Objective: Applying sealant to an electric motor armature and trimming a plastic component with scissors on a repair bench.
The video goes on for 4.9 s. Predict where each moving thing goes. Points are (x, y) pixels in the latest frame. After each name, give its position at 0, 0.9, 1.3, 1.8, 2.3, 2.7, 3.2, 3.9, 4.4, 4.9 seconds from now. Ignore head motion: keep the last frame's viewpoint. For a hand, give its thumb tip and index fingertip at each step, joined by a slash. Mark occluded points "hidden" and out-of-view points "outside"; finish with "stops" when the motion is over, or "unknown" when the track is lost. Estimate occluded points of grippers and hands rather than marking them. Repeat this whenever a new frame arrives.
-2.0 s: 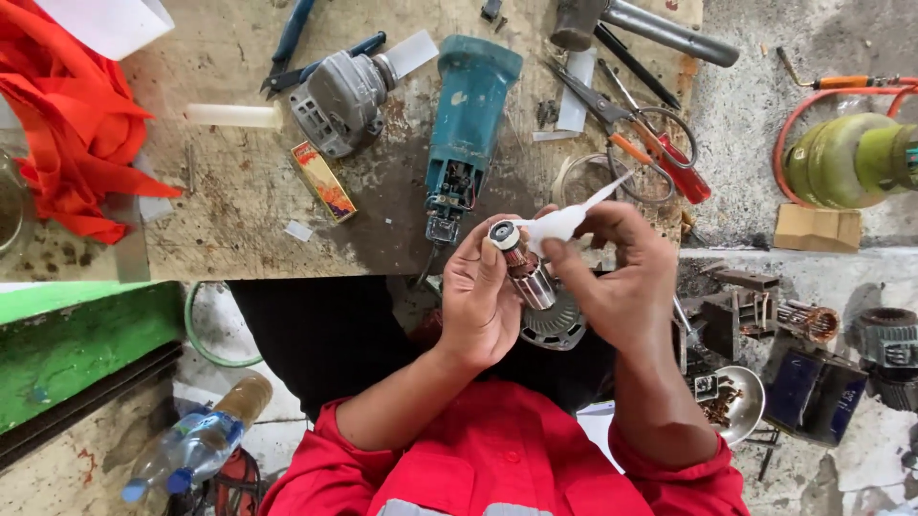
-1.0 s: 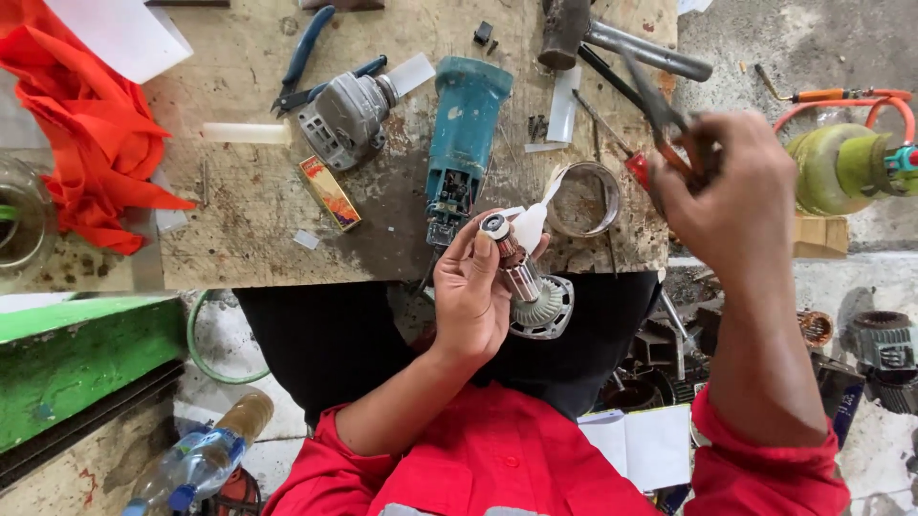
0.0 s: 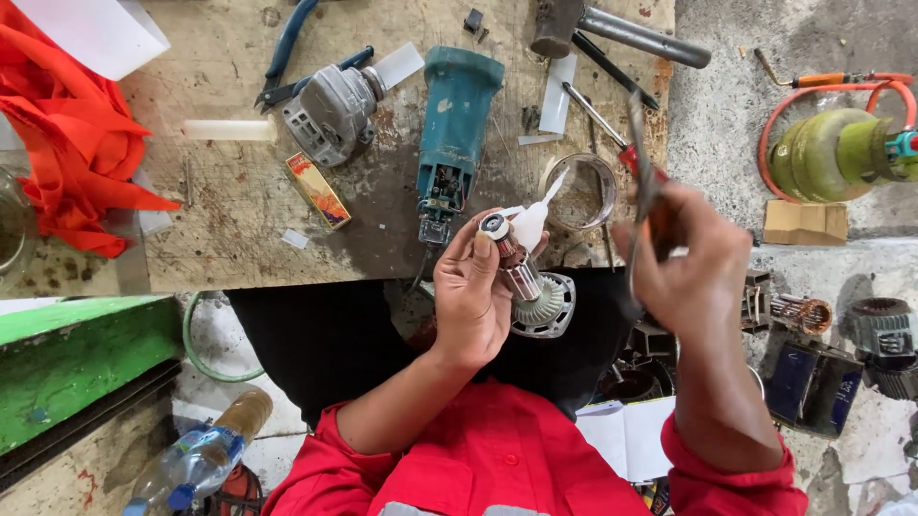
motor armature with fan and metal flange: (521, 280) (522, 280) (526, 283) (529, 285) (526, 284) (533, 292) (542, 299) (536, 297) (530, 295) (525, 293)
white sealant bottle with nozzle: (532, 224) (530, 224) (534, 227) (538, 228) (534, 228) (543, 230) (592, 238) (604, 264) (594, 268) (591, 269)
orange-handled scissors: (645, 198) (602, 212) (597, 214) (594, 214) (606, 118) (592, 109) stops
left hand: (487, 239)/(496, 210) (479, 240)/(495, 212) (487, 242)/(498, 215) (490, 245)/(503, 215) (480, 242)/(496, 215) (491, 247)/(505, 222) (518, 258)/(531, 231) (527, 268)/(529, 237) (525, 264)/(525, 234) (518, 254)/(522, 227)
right hand: (607, 216)/(637, 218) (576, 247)/(610, 210) (573, 239)/(602, 218) (569, 236)/(598, 232) (605, 150)/(630, 123) (536, 246)/(539, 215) (578, 251)/(584, 217) (556, 247)/(593, 243) (543, 250)/(574, 247) (530, 243)/(555, 240)

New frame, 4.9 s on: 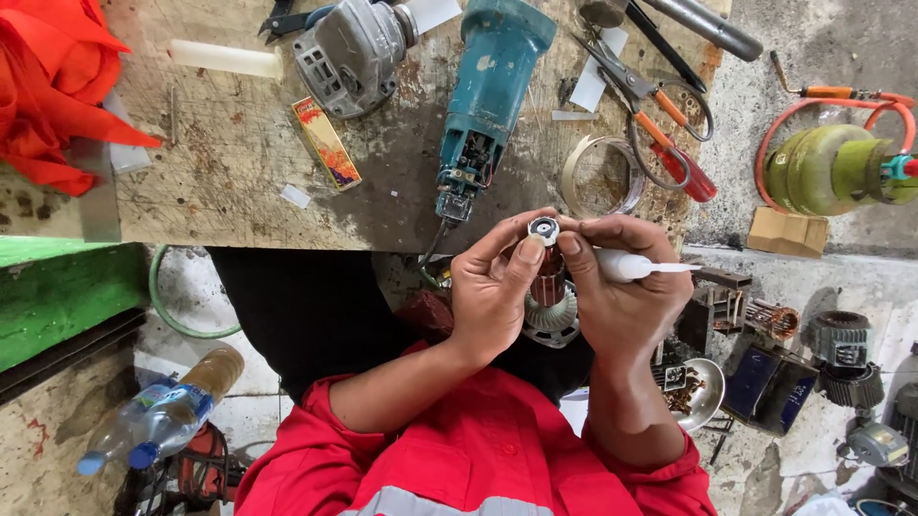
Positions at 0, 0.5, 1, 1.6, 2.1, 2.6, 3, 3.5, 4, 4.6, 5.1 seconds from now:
white sealant bottle with nozzle: (625, 267) (631, 265) (642, 277) (637, 306) (633, 303) (633, 302) (634, 300) (686, 259) (644, 245) (616, 274) (622, 293)
left hand: (547, 241)/(552, 213) (543, 232)/(551, 206) (526, 234)/(552, 208) (528, 234)/(551, 211) (530, 240)/(552, 214) (529, 236)/(550, 212) (530, 235)/(553, 212) (528, 236)/(554, 213) (535, 243)/(554, 220) (548, 261)/(553, 227) (560, 267)/(563, 230)
right hand: (562, 231)/(589, 231) (576, 229)/(594, 221) (622, 291)/(664, 272) (601, 309)/(642, 278) (595, 299)/(635, 277) (594, 293)/(637, 276) (594, 295)/(635, 274) (681, 263)/(700, 250) (617, 245)/(645, 218) (559, 266)/(586, 243) (567, 274)/(594, 250)

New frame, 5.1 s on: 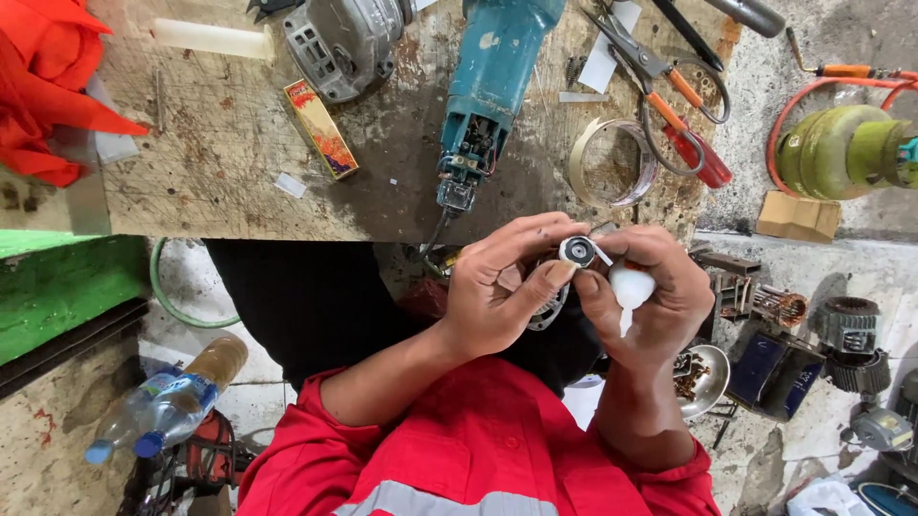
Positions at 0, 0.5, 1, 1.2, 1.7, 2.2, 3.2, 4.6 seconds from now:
motor armature with fan and metal flange: (554, 281) (554, 280) (556, 279) (555, 281) (556, 287) (536, 266) (546, 283) (548, 284)
white sealant bottle with nozzle: (631, 288) (624, 288) (620, 290) (620, 293) (639, 298) (603, 347) (619, 312) (640, 292)
left hand: (567, 261)/(570, 222) (558, 264)/(563, 222) (564, 268)/(563, 220) (558, 267)/(562, 225) (551, 268)/(562, 232) (530, 248)/(541, 213) (545, 263)/(558, 231) (559, 269)/(563, 234)
right hand: (574, 269)/(602, 243) (576, 271)/(595, 247) (569, 272)/(592, 247) (565, 272)/(587, 249) (584, 256)/(594, 254) (554, 287)/(553, 296) (557, 272)/(572, 258) (573, 268)/(586, 256)

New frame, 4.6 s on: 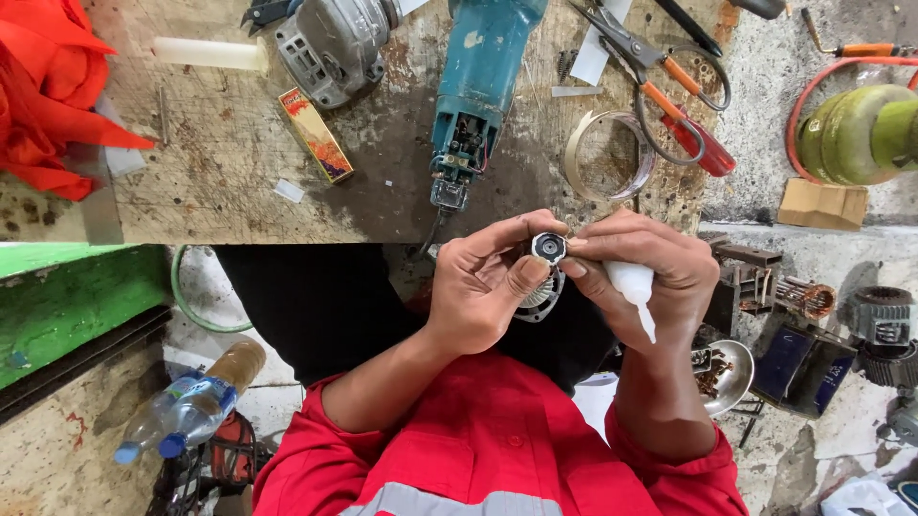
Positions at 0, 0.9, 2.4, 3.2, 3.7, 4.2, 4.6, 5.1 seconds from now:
motor armature with fan and metal flange: (539, 278) (542, 276) (533, 286) (511, 301) (490, 299) (493, 304) (500, 311) (488, 315)
white sealant bottle with nozzle: (631, 282) (627, 285) (614, 290) (680, 180) (541, 126) stops
narrow white plastic strip: (575, 90) (575, 90) (575, 90) (575, 90) (575, 90) (575, 90) (565, 86) (569, 139)
left hand: (548, 263)/(553, 227) (554, 259)/(555, 221) (529, 286)/(530, 247) (480, 270)/(491, 229) (448, 248)/(469, 212) (451, 253)/(473, 225) (467, 259)/(487, 227) (459, 258)/(481, 230)
right hand: (562, 261)/(576, 248) (563, 258)/(579, 243) (550, 275)/(564, 265) (640, 171)/(658, 152) (527, 145)/(558, 115) (639, 88)/(634, 64) (588, 103)/(588, 91) (594, 83)/(593, 67)

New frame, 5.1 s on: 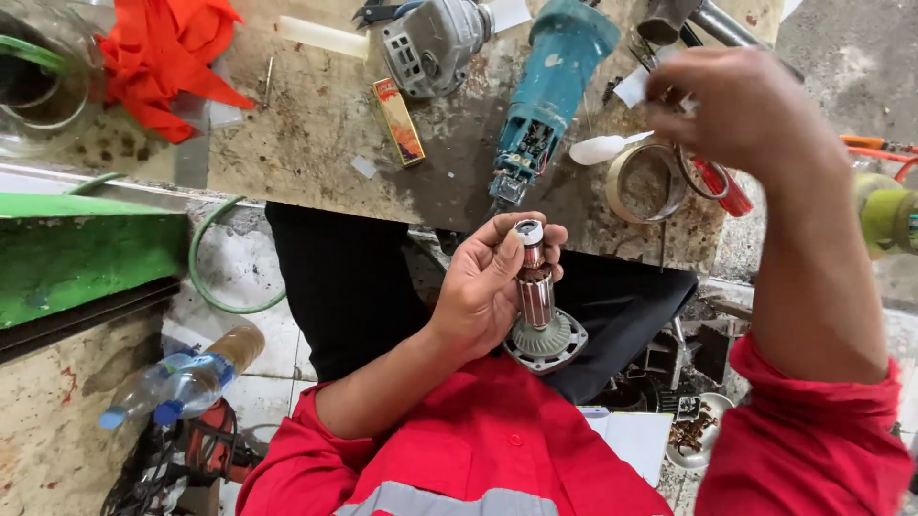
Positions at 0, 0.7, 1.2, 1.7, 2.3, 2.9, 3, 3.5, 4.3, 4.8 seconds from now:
motor armature with fan and metal flange: (536, 298) (557, 313) (542, 308) (538, 293) (497, 254) (465, 241) (477, 248) (543, 269) (524, 270) (571, 286)
narrow white plastic strip: (621, 159) (627, 236) (728, 208) (648, 164) (643, 163) (643, 163) hidden hidden hidden (702, 207)
left hand: (518, 242)/(539, 222) (567, 262)/(582, 246) (543, 253)/(560, 237) (531, 224)/(553, 211) (456, 183)/(481, 158) (464, 207)/(478, 158) (474, 217)/(494, 174) (554, 248)/(563, 210) (537, 247)/(549, 208) (589, 271)/(604, 228)
right hand: (645, 117)/(645, 103) (610, 254)/(620, 232) (731, 209)/(714, 206) (668, 160)/(673, 149) (514, 323)/(510, 262) (504, 301)/(495, 249) (558, 249)/(532, 273) (657, 163)/(658, 153) (665, 177)/(656, 191) (709, 207)/(709, 188)

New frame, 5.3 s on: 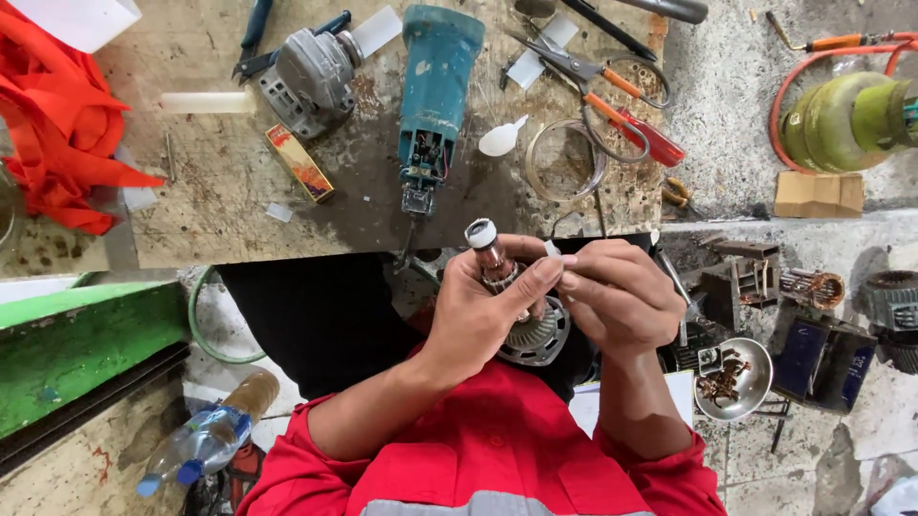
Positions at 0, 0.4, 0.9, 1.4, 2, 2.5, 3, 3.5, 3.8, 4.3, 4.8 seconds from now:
motor armature with fan and metal flange: (512, 292) (492, 293) (486, 292) (485, 283) (480, 283) (468, 281) (463, 278) (464, 269) (453, 262) (454, 267) (483, 289)
orange-handled scissors: (587, 73) (587, 73) (665, 85) (615, 269) (601, 272) (578, 268) (579, 252) (616, 110) (585, 92) stops
narrow white plastic strip: (554, 254) (540, 262) (532, 259) (529, 267) (516, 259) (503, 247) (498, 258) (500, 241) (487, 217) (484, 194) (484, 194)
left hand: (554, 267)/(552, 256) (532, 257)/(538, 253) (525, 257)/(536, 246) (533, 263)/(531, 251) (527, 265)/(523, 255) (511, 260)/(509, 256) (500, 249)/(502, 250) (498, 235)/(502, 229) (481, 228)/(479, 204) (478, 238)/(473, 196) (492, 261)/(498, 220)
right hand: (554, 281)/(555, 280) (619, 122)/(634, 62) (673, 130)/(684, 106) (619, 314)/(640, 289) (604, 311)/(652, 295) (581, 300)/(634, 288) (579, 285)/(623, 281) (624, 144)/(651, 112) (546, 231)/(539, 213) (511, 245)/(508, 236) (532, 243)/(537, 237)

